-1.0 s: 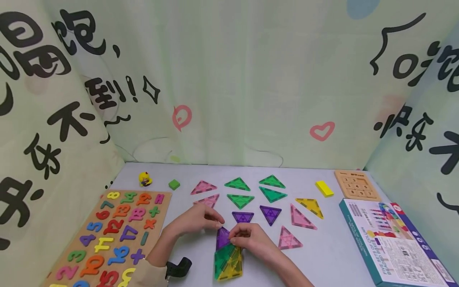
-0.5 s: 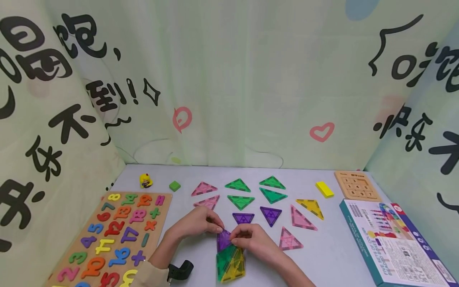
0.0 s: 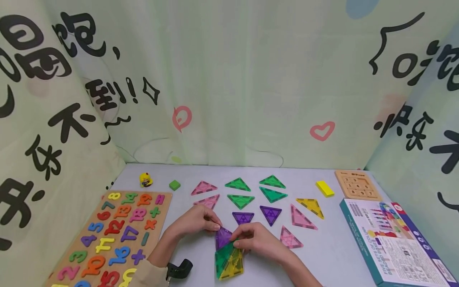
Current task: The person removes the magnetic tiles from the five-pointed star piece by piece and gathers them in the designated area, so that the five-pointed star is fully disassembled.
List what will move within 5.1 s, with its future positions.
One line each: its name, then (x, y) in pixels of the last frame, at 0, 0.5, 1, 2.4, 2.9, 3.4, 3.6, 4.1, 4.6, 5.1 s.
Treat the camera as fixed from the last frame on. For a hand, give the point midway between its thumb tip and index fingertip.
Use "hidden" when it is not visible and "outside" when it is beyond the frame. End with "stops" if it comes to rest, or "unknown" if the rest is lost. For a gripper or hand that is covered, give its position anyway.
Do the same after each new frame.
purple triangular magnetic tile: (223, 238) (215, 229) (218, 226) stops
green right-triangle magnetic tile: (222, 257) (223, 257) (223, 257) (225, 253) (195, 230) (178, 223) stops
yellow triangular magnetic tile: (234, 265) (233, 268) (232, 269) (236, 264) (233, 266) (233, 267) (233, 266) (234, 252) (231, 249) (225, 247)
green triangular magnetic tile: hidden hidden hidden hidden (231, 254) (231, 254) (231, 254) (233, 240) (230, 239) (235, 238)
left hand: (226, 226) (216, 221) (214, 221) (228, 240) (199, 219) (184, 212) (183, 210) (224, 236) (227, 245) (221, 242)
right hand: (238, 240) (242, 244) (242, 243) (245, 236) (244, 241) (244, 242) (244, 241) (247, 228) (246, 229) (247, 232)

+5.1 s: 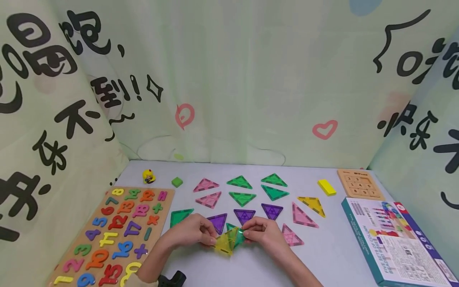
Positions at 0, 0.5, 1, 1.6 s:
yellow triangular magnetic tile: (226, 243) (192, 231) (192, 231) hidden
green triangular magnetic tile: (236, 235) (234, 245) (234, 246) (234, 252)
left hand: (222, 238) (191, 230) (191, 232) (229, 242)

